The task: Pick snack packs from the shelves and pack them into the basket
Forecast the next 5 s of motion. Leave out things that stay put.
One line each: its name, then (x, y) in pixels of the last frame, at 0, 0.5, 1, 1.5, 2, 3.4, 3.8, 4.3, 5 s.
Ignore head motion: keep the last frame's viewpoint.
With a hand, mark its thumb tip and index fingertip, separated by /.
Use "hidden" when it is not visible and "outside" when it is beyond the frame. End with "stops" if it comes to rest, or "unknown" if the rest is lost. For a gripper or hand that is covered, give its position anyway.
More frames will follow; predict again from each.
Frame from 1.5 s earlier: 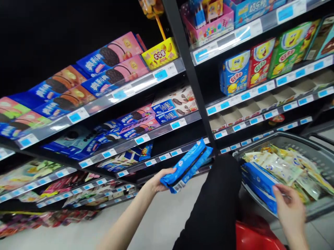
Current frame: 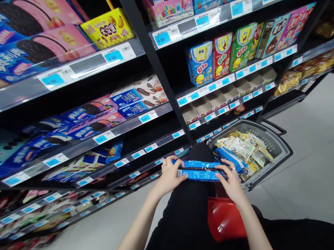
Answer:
blue snack pack with white seam: (201, 171) (203, 172) (198, 176) (190, 183) (188, 188) (191, 190) (192, 189) (188, 180) (189, 188)
left hand: (185, 176)/(183, 168) (197, 174)/(196, 175) (181, 171)/(177, 172) (168, 179)/(167, 182) (165, 183)/(164, 186) (158, 192)/(164, 194) (175, 195)/(176, 192) (195, 193)/(178, 173) (197, 189)/(203, 179)
right hand: (217, 173)/(215, 168) (217, 173)/(216, 175) (214, 176)/(216, 179) (211, 181)/(213, 185) (208, 185)/(210, 190) (212, 187)/(214, 191) (210, 186)/(211, 191) (203, 195)/(201, 201) (212, 188)/(209, 178)

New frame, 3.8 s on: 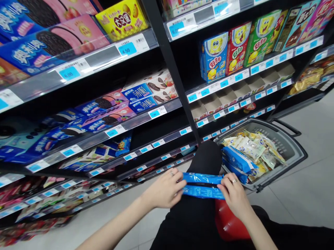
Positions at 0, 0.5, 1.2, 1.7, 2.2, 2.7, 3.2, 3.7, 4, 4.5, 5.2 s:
blue snack pack with white seam: (201, 186) (197, 177) (198, 185) (196, 183) (195, 183) (196, 184) (192, 189) (208, 181) (207, 182) (208, 188) (210, 191)
left hand: (184, 190)/(184, 187) (204, 190)/(187, 170) (206, 186)/(212, 177) (214, 188)/(217, 180) (214, 186)/(212, 183) (214, 190)/(211, 187) (212, 200)/(213, 196) (233, 180)/(229, 177) (230, 171)/(227, 175) (226, 183)/(223, 181) (210, 183)/(207, 185)
right hand: (219, 184)/(220, 189) (212, 193)/(210, 199) (221, 187)/(218, 176) (222, 188)/(220, 180) (220, 186)/(220, 181) (222, 191)/(219, 182) (223, 193)/(219, 198) (241, 173)/(238, 179) (234, 173)/(235, 180) (236, 178)/(236, 188) (238, 182)/(237, 190)

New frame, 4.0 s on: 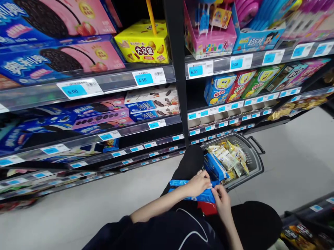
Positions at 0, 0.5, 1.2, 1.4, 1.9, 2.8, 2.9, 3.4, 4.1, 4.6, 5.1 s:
blue snack pack with white seam: (193, 192) (193, 197) (193, 198) (192, 199) (191, 198) (188, 201) (189, 200) (189, 200) (191, 200) (190, 199) (195, 201)
left hand: (211, 186)/(208, 188) (207, 196)/(205, 193) (194, 193)/(192, 194) (193, 189)/(190, 193) (177, 194)/(175, 195) (168, 191)/(169, 196) (169, 192)/(169, 196) (163, 197)/(169, 194) (171, 191)/(173, 191) (176, 188)/(168, 185) (204, 205)/(201, 194)
right hand: (214, 189)/(213, 193) (214, 192)/(212, 198) (215, 193)/(212, 198) (214, 191)/(211, 195) (212, 190)/(211, 193) (210, 192)/(208, 194) (210, 192)/(208, 194) (209, 192)/(208, 194) (206, 191)/(208, 186) (205, 191)/(207, 183) (215, 193)/(214, 182)

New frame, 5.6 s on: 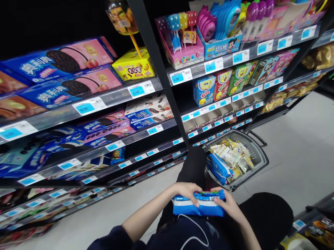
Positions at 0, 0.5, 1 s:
blue snack pack with white seam: (199, 204) (217, 195) (218, 164)
left hand: (199, 210)/(200, 200) (193, 185)/(196, 182) (191, 180)/(194, 181)
right hand: (217, 197)/(214, 190) (239, 191)/(236, 189) (218, 171)/(219, 170)

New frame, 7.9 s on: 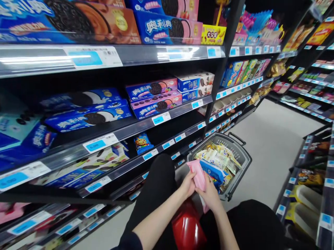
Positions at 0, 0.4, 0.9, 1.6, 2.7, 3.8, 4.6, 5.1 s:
pink snack pack: (199, 182) (201, 195) (204, 178) (202, 177) (207, 179) (210, 186) (212, 186) (208, 181)
left hand: (198, 170)/(197, 166) (191, 184)/(195, 175) (192, 177)/(190, 169) (191, 168)/(191, 168) (190, 170)/(188, 170) (196, 181)/(196, 181) (194, 181)/(195, 184) (198, 175)/(196, 170)
right hand: (199, 188)/(204, 171) (201, 205)/(198, 182) (222, 182)/(221, 173) (218, 181)/(218, 177) (224, 176)/(225, 181) (223, 181)/(224, 177) (225, 182)/(225, 177) (223, 179)/(224, 173)

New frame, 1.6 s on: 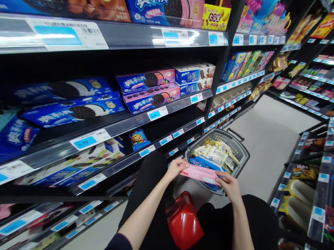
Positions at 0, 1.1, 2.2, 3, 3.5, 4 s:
pink snack pack: (200, 174) (205, 175) (208, 183) (210, 183) (206, 178) (207, 180)
left hand: (189, 165)/(189, 165) (188, 167)/(186, 167) (194, 179)/(194, 178) (192, 178)/(193, 181) (196, 173)/(194, 167) (193, 175)/(195, 169)
right hand: (216, 178)/(216, 174) (223, 173)/(223, 178) (222, 178)/(222, 173) (223, 179)/(223, 173) (221, 176)/(222, 169) (228, 176)/(222, 172)

